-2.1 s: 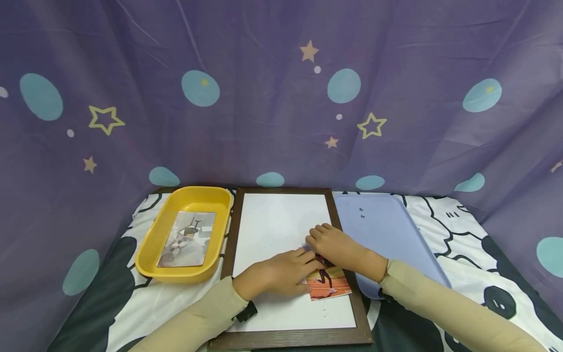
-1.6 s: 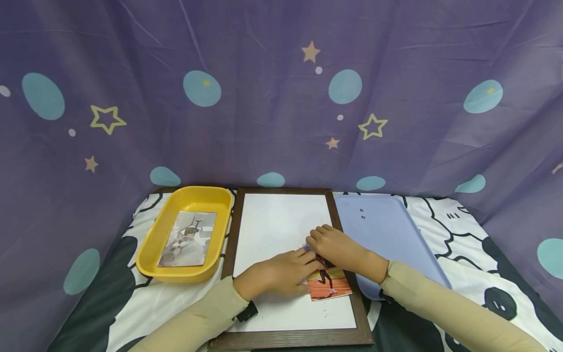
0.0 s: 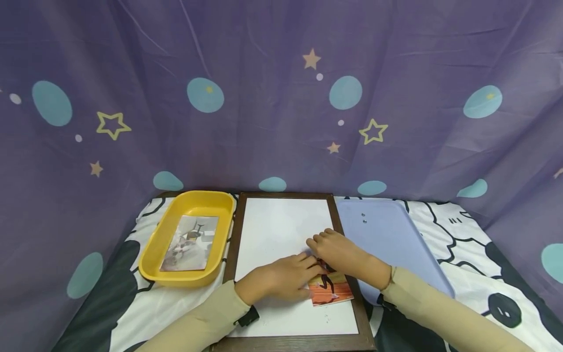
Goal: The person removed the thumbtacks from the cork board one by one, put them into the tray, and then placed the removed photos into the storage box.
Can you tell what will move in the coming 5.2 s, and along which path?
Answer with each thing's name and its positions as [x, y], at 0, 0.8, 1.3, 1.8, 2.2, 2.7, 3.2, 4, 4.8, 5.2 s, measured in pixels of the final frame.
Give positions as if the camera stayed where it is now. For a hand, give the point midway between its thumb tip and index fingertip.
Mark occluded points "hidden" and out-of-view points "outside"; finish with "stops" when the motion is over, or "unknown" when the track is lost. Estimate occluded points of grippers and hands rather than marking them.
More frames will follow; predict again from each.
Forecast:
right hand: [309, 255] [326, 211] [349, 200] [366, 202] [371, 211] stops

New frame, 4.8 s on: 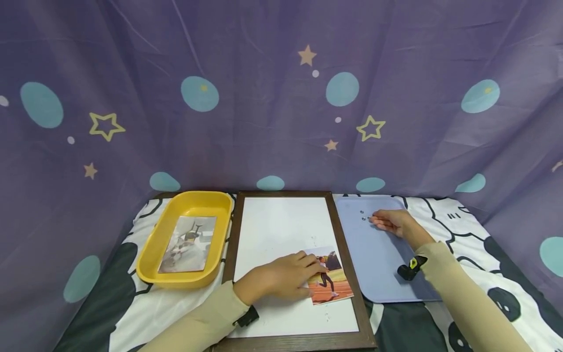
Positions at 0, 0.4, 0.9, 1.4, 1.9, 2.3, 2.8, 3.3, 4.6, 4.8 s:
left hand: [313, 281] [313, 281] [315, 281] [315, 282] [315, 283] [315, 281] [310, 261] [311, 264] [290, 262] [280, 255]
right hand: [367, 214] [367, 210] [353, 204] [335, 216] [322, 233] [317, 246] [317, 258] [317, 258] [317, 260] [314, 254]

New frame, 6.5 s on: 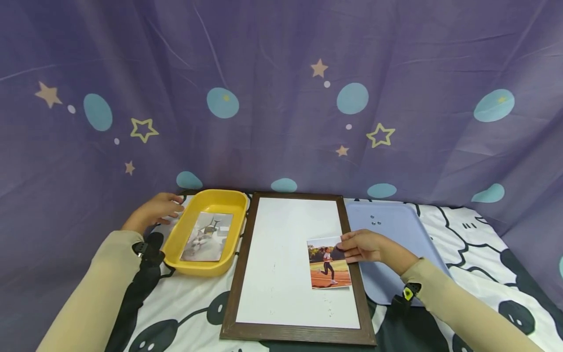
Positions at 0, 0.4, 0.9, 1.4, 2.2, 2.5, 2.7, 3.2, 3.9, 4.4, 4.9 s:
photo of a runner on a track: [328, 262] [328, 262] [328, 262] [328, 262] [325, 259] [323, 257] [322, 255] [314, 249] [306, 241] [297, 237] [286, 234]
right hand: [331, 245] [333, 244] [332, 243] [332, 243] [330, 242] [328, 240] [326, 236] [319, 232] [312, 224] [304, 220] [294, 216]

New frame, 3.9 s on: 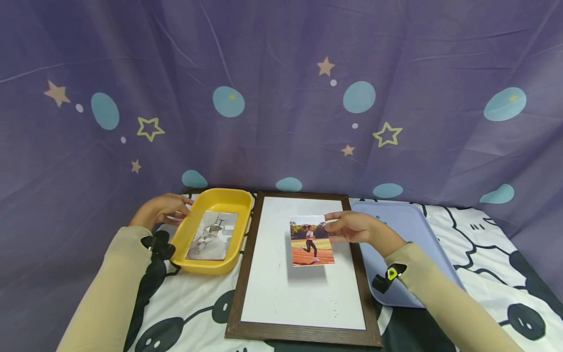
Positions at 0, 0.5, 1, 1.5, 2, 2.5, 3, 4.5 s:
photo of a runner on a track: [311, 241] [302, 237] [291, 233] [284, 230] [277, 226] [267, 226] [258, 224] [241, 220]
right hand: [317, 223] [309, 220] [299, 216] [292, 213] [286, 210] [278, 209] [268, 208] [251, 204]

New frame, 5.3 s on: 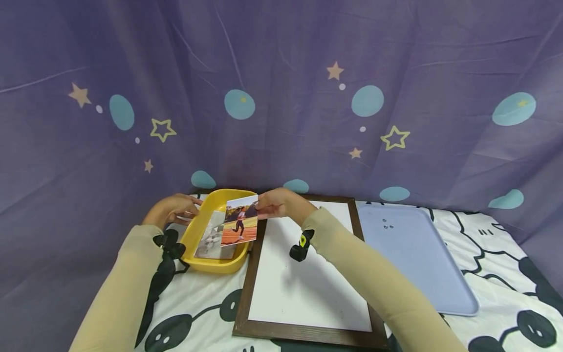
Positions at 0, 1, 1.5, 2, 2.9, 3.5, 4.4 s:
photo of a runner on a track: [240, 220] [233, 227] [236, 229] [239, 228] [234, 229] [223, 226] [207, 229]
right hand: [251, 204] [239, 212] [241, 214] [245, 213] [241, 210] [232, 214] [221, 221]

